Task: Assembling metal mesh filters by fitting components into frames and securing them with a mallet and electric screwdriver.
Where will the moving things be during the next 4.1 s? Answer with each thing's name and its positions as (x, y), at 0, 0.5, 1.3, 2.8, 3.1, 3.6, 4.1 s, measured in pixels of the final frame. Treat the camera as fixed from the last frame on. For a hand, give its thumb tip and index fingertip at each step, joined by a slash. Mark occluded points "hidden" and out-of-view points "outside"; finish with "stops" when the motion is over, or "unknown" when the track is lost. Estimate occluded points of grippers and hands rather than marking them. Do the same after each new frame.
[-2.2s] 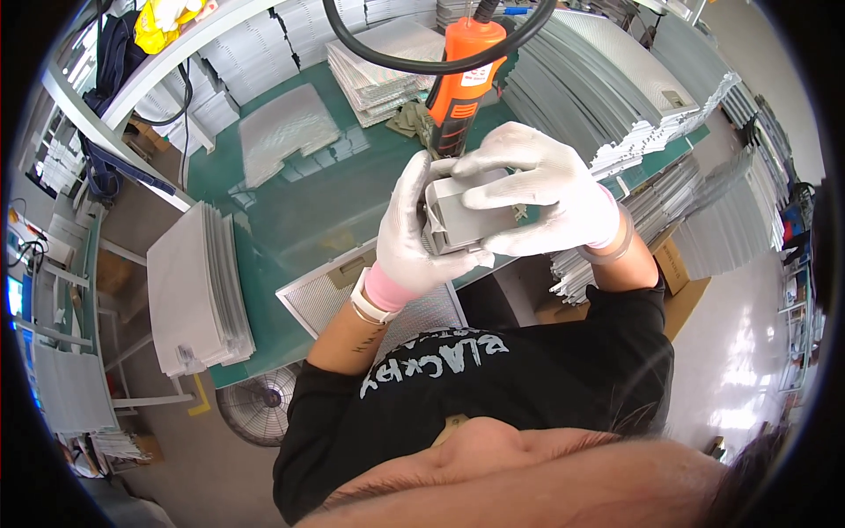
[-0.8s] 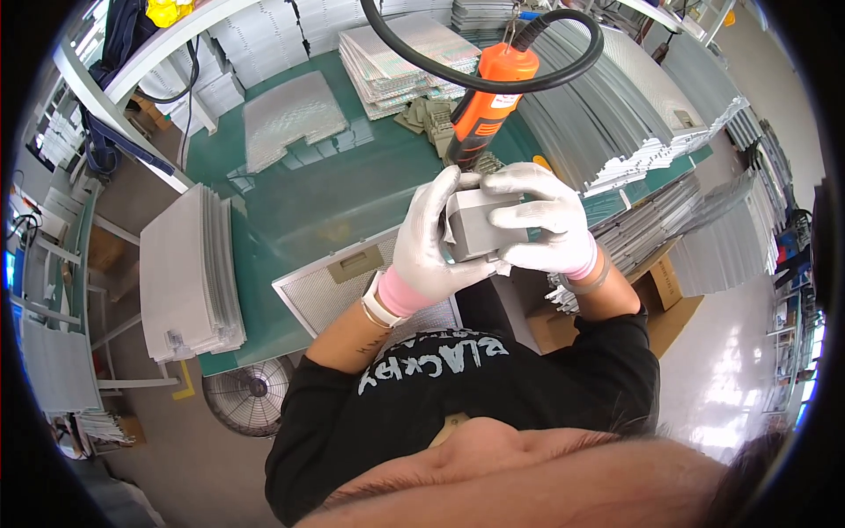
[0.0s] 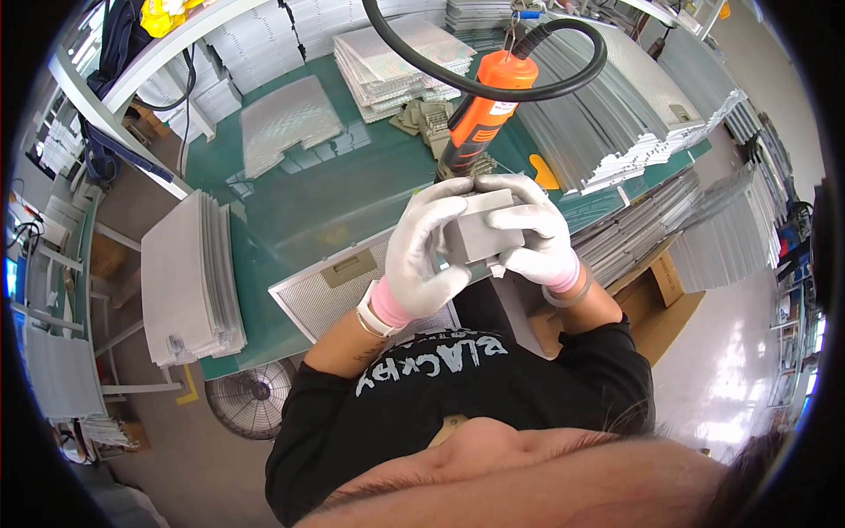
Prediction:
left hand: (469, 265)/(465, 206) (436, 213)/(448, 200) (444, 243)/(434, 192) (416, 229)/(424, 185) (405, 221)/(414, 185) (397, 222)/(410, 185) (406, 223)/(420, 188)
right hand: (500, 267)/(488, 220) (491, 273)/(482, 226) (501, 266)/(492, 222) (437, 276)/(454, 217) (443, 266)/(466, 197) (441, 258)/(457, 209) (447, 245)/(457, 217)

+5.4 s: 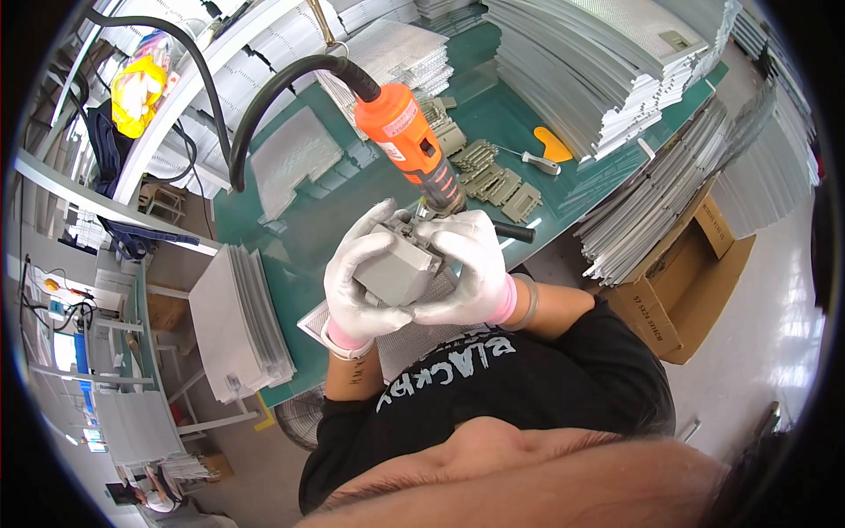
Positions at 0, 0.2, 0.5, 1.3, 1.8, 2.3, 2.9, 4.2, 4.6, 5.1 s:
orange electric screwdriver with grey screw feeder: (430, 174) (431, 173) (428, 171) (431, 166) (438, 164) (438, 164) (427, 127) (432, 124) (435, 134) (438, 133)
left hand: (414, 328)/(389, 238) (422, 318)/(392, 235) (414, 294)/(389, 235) (415, 288)/(393, 234) (422, 286)/(400, 233) (425, 285)/(404, 233) (402, 266)/(377, 193) (377, 241)/(370, 181) (377, 221)/(389, 177) (389, 280)/(393, 246)
right hand: (411, 302)/(426, 241) (408, 300)/(425, 240) (419, 290)/(428, 242) (447, 277)/(439, 274) (450, 268)/(433, 248) (442, 269)/(434, 247) (404, 162)/(396, 55) (412, 156)/(411, 71) (417, 162)/(411, 96) (423, 159)/(417, 96)

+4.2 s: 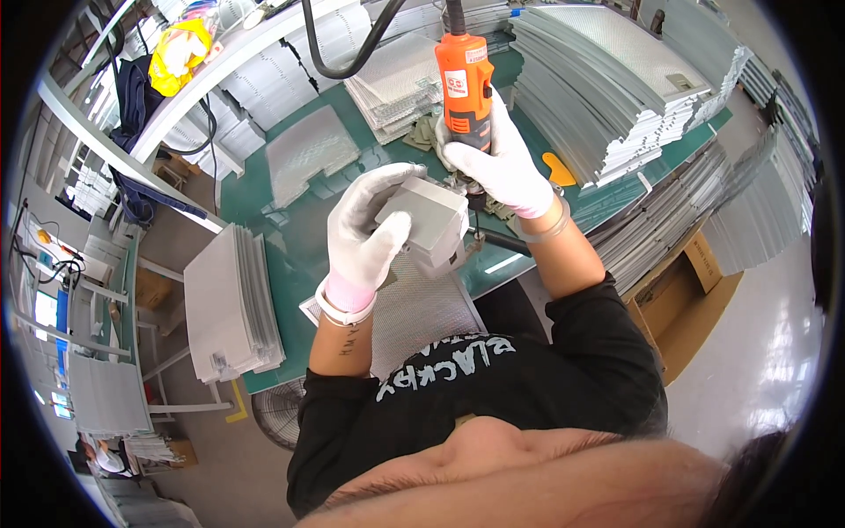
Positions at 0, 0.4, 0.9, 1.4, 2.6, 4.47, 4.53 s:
orange electric screwdriver with grey screw feeder: (467, 127) (469, 135) (473, 134) (471, 143) (447, 102) (484, 25) (477, 23)
framed metal mesh filter: (403, 312) (403, 312) (403, 312) (403, 312) (407, 316) (363, 267) (361, 278)
left hand: (403, 223)/(406, 168) (407, 205)/(423, 168) (410, 261)/(423, 225) (430, 254)/(432, 242) (380, 283)/(369, 270) (301, 213)/(292, 217) (319, 225)/(306, 231)
right hand: (445, 152)/(453, 80) (448, 158)/(450, 101) (454, 156)/(455, 102) (452, 165)/(451, 111) (427, 61)/(425, 43) outside (479, 4)/outside

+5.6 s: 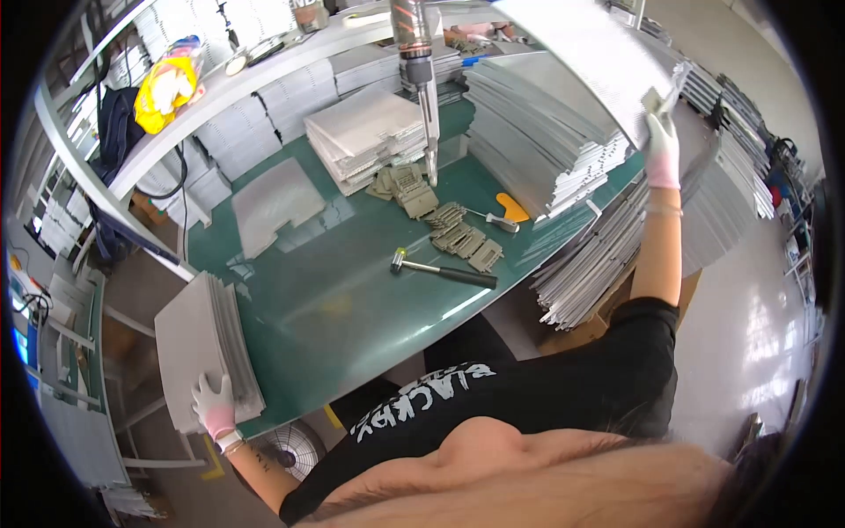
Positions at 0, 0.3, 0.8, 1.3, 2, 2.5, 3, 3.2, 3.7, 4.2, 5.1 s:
framed metal mesh filter: (588, 46) (575, 83) (558, 84) stops
fine notched metal mesh sheet: (188, 350) (186, 343) (134, 351) (296, 296) (295, 286) (295, 286) (295, 286) (295, 286) (295, 286) (295, 286) hidden
translucent notched metal mesh sheet: (275, 205) (275, 205) (275, 205) (275, 205) (275, 205) (277, 200) (283, 194) (264, 203) (270, 243) (306, 290) (316, 290)
left hand: (228, 375)/(201, 370) (222, 378)/(196, 375) (127, 421)/(130, 415) (369, 352)/(344, 346) (273, 232)/(251, 235) (261, 230)/(246, 234) (276, 229)/(252, 224) (235, 213)/(225, 212) (250, 306)/(238, 294) (321, 362)/(294, 358) (318, 360)/(284, 350)
right hand: (651, 120)/(652, 112) (623, 115)/(637, 118) (598, 178)/(602, 162) (361, 300)/(348, 272) stops

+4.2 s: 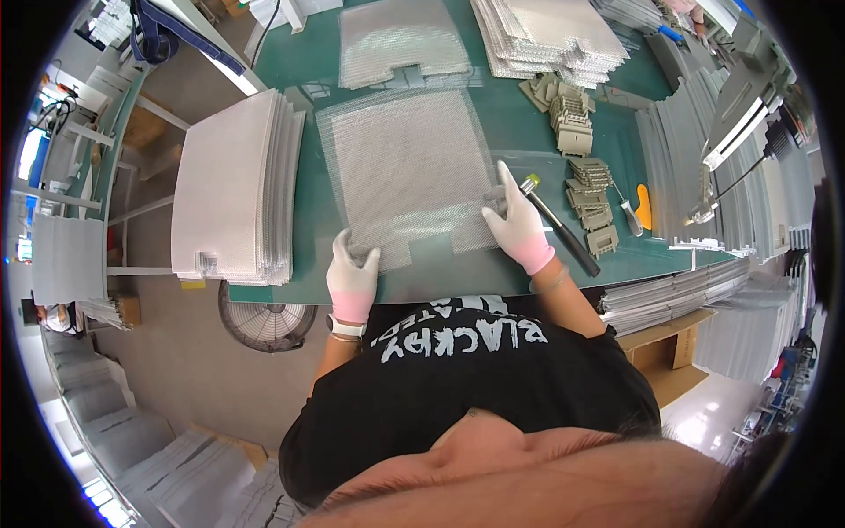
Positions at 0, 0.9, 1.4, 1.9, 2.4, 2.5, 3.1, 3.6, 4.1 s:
translucent notched metal mesh sheet: (405, 169) (413, 169) (421, 172) (421, 172) (421, 172) (421, 172) hidden hidden (423, 194)
coarse notched metal mesh sheet: (552, 20) (552, 20) (548, 10) outside (403, 125) (426, 145) (414, 170) (419, 168) (424, 196)
left hand: (376, 249)/(345, 229) (372, 243)/(335, 214) (364, 237)/(345, 201) (375, 242)/(350, 204) (371, 220)/(353, 189) (379, 225)/(363, 193) (387, 224)/(356, 189) (381, 221)/(356, 179) (417, 297)/(410, 271)
right hand: (487, 214)/(504, 163) (482, 209)/(487, 182) (524, 35)/(556, 31) (581, 7)/(610, 12) (498, 218)/(531, 155) (510, 210)/(532, 152) (473, 205)/(493, 163) (507, 170)/(510, 151) (574, 142)/(577, 131)

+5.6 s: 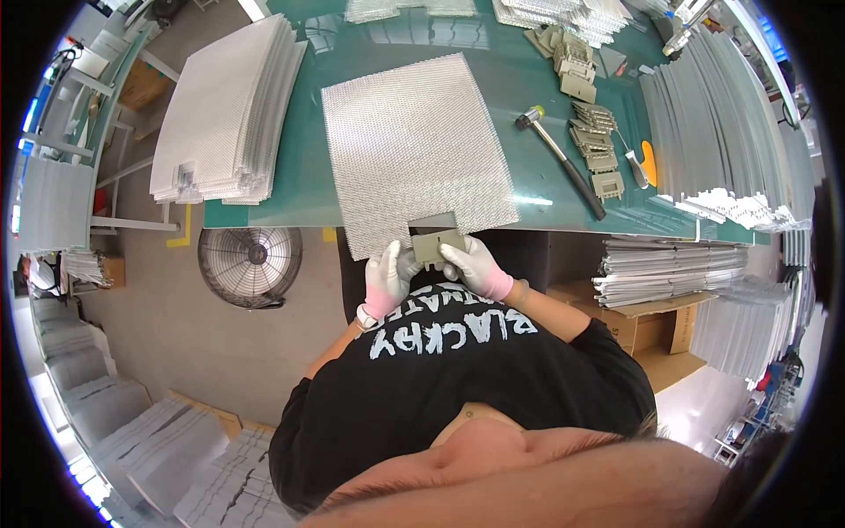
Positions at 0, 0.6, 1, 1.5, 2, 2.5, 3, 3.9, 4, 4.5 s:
fine notched metal mesh sheet: (415, 152) (415, 152) (415, 152) (426, 151) (439, 176) (444, 183) (440, 167) (422, 105) stops
translucent notched metal mesh sheet: (415, 152) (415, 152) (415, 152) (426, 151) (439, 176) (444, 183) (440, 167) (422, 105) stops
coarse notched metal mesh sheet: (415, 152) (415, 152) (415, 152) (426, 151) (439, 176) (444, 183) (440, 167) (422, 105) stops
olive-grey plastic latch: (437, 247) (432, 250) (434, 244) (467, 242) (495, 255) (497, 257) (473, 238) (394, 165) stops
left hand: (392, 243)/(406, 245) (423, 242)/(430, 252) (414, 251)/(434, 246) (464, 210)/(474, 167) (487, 237)/(494, 196) (480, 244)/(491, 207) (470, 215)/(483, 188) (471, 260)/(478, 255) (465, 257)/(472, 252) (466, 254)/(474, 248)
right hand: (441, 246)/(433, 253) (460, 231)/(452, 239) (462, 233)/(451, 237) (478, 236)/(461, 240) (515, 239)/(498, 241) (498, 238)/(491, 235) (465, 250)/(455, 252) (583, 274)/(581, 273) (581, 273)/(578, 272) (590, 276)/(590, 277)

